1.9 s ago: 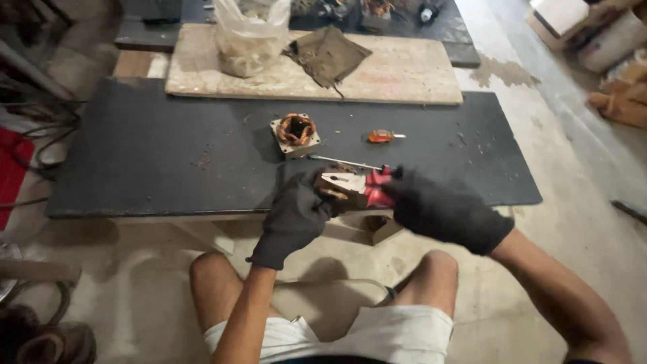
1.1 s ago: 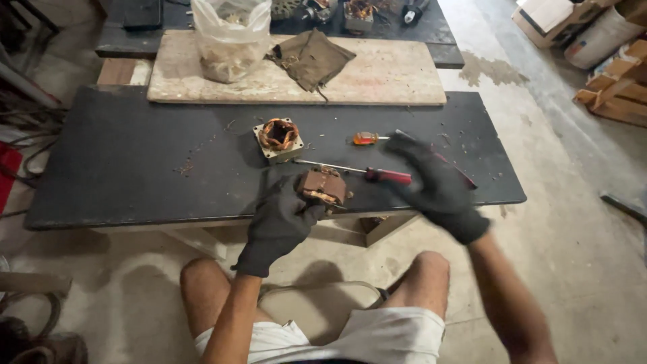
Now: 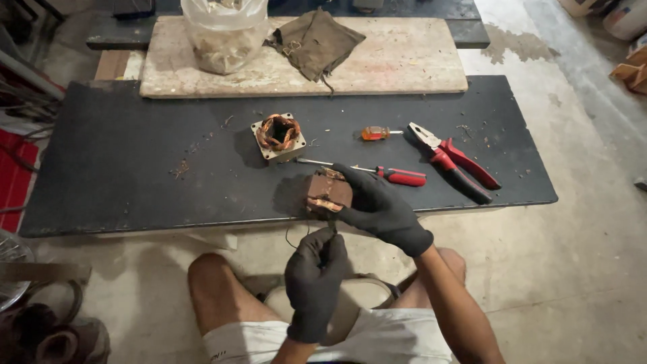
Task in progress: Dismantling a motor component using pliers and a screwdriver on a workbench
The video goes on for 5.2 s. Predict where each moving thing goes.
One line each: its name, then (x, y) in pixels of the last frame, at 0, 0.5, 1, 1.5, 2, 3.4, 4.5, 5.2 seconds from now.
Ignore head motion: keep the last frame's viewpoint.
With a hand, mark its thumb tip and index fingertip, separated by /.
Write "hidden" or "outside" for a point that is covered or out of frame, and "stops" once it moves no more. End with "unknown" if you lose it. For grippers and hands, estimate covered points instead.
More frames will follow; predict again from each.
left hand: (338, 246)/(335, 239) (344, 238)/(347, 239) (317, 247)/(324, 253) (315, 259)/(326, 252) (340, 257)/(344, 254) (359, 271)/(359, 248) (388, 250)/(392, 227) (331, 240)/(342, 235)
right hand: (343, 215)/(338, 168) (341, 211)/(337, 167) (344, 217)/(340, 168) (349, 223)/(339, 170) (350, 223)/(338, 176) (343, 217)/(336, 172) (344, 210)/(337, 176) (356, 218)/(341, 176)

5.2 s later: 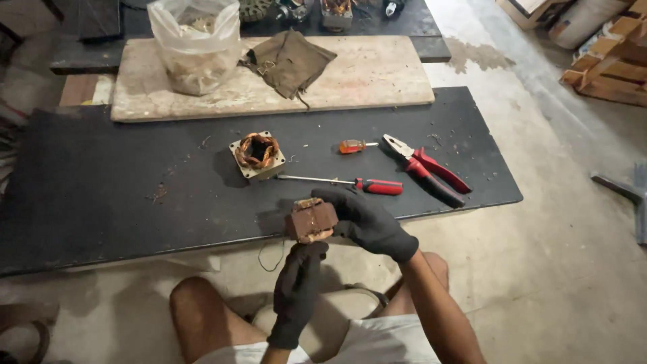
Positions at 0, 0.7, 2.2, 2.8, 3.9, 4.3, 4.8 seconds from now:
left hand: (314, 257)/(325, 251) (325, 271)/(332, 260) (321, 267)/(337, 257) (317, 277)/(333, 262) (356, 268)/(348, 266) (319, 273)/(317, 268) (301, 268)/(295, 265)
right hand: (336, 234)/(319, 193) (327, 226)/(321, 191) (334, 222)/(319, 187) (337, 220)/(322, 186) (335, 237)/(319, 197) (339, 233)/(316, 195) (333, 230)/(319, 191)

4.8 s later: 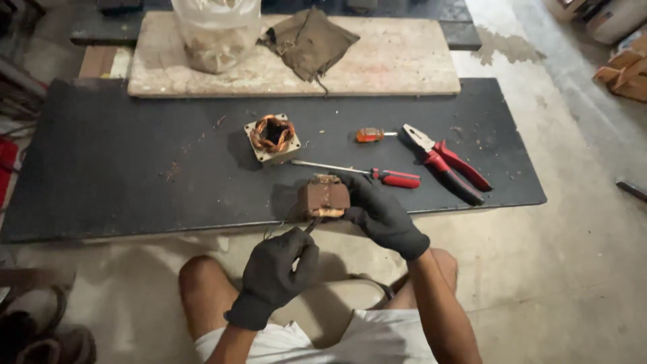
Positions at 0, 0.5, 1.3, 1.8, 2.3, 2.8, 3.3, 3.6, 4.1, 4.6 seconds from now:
left hand: (315, 253)/(309, 250) (304, 255)/(314, 249) (315, 256)/(320, 241) (303, 249)/(297, 223) (311, 254)/(310, 234) (339, 234)/(348, 229) (327, 231)/(345, 224) (326, 234)/(339, 233) (341, 236)/(346, 223) (303, 240)/(317, 256)

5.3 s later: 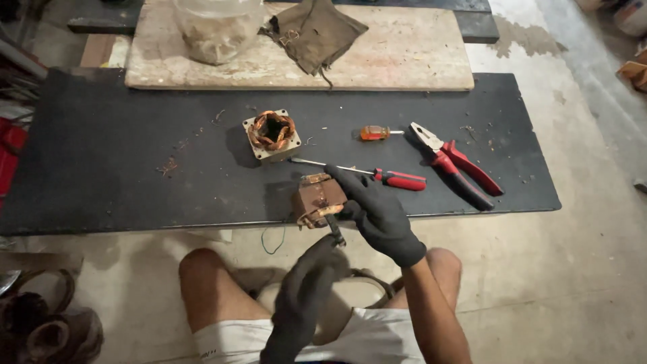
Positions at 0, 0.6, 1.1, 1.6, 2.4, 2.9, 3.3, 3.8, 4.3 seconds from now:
rusty brown motor with shaft: (319, 198) (331, 213) (317, 201) (329, 183) (322, 184) (321, 173) (318, 167) (324, 171) (329, 210)
left hand: (325, 275)/(333, 244) (342, 200)/(348, 195) (325, 140)/(340, 169) (346, 139)/(343, 151) (340, 150)/(345, 152) (334, 152)/(336, 137) (336, 165)/(328, 131) (336, 142)/(333, 145) (336, 176)/(336, 180)
right hand: (355, 209)/(334, 169) (364, 250)/(366, 236) (310, 249)/(309, 234) (346, 200)/(342, 213) (309, 224)/(319, 224) (312, 205)/(322, 224) (304, 205)/(326, 215) (312, 200)/(330, 218) (316, 241)/(338, 258)

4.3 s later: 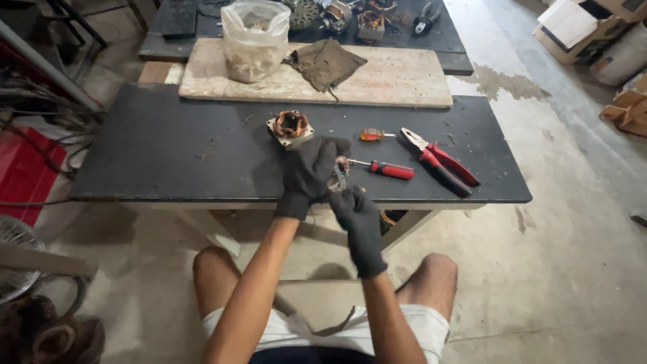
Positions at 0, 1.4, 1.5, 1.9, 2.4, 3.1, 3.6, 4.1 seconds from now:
red-handled pliers: (432, 155) (432, 155) (432, 155) (432, 155) (432, 155) (432, 155) (438, 144) (415, 192)
rusty brown motor with shaft: (337, 172) (349, 179) (348, 183) (343, 180) (334, 184) (336, 176) (338, 171) (337, 176)
left hand: (343, 144)/(343, 151) (359, 153)/(351, 163) (358, 162)/(347, 167) (339, 159)/(349, 158) (300, 181)/(307, 171) (342, 200)/(337, 211) (345, 193)/(335, 205) (342, 199)/(339, 220)
right hand: (325, 196)/(342, 211) (338, 219)/(336, 237) (342, 215)/(341, 232) (331, 214)/(321, 226) (338, 203)/(331, 220) (395, 219)/(391, 209) (441, 167)/(448, 140) (417, 215)/(416, 195)

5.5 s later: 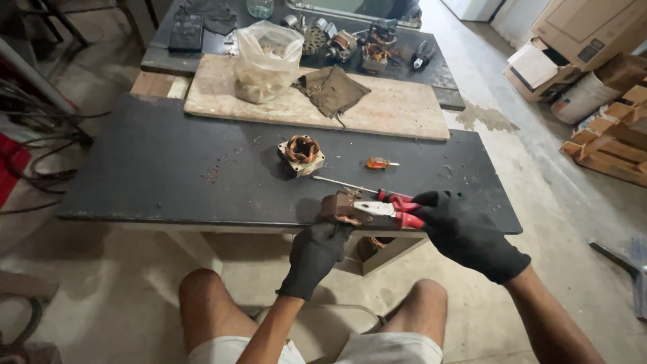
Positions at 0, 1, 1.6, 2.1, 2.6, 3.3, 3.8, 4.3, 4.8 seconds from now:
red-handled pliers: (404, 212) (403, 210) (391, 218) (392, 217) (393, 215) (398, 207) stops
left hand: (345, 235)/(342, 250) (342, 227)/(342, 237) (343, 224)/(340, 233) (346, 227)/(340, 231) (346, 225)/(335, 235) (346, 227)/(340, 237) (349, 231)/(338, 245) stops
right hand: (420, 228)/(414, 222) (410, 231)/(405, 218) (402, 229)/(396, 220) (400, 227)/(397, 218) (410, 222)/(402, 214) (410, 224)/(398, 210) (410, 225)/(405, 217) (409, 224)/(400, 210) (408, 221)/(399, 210)

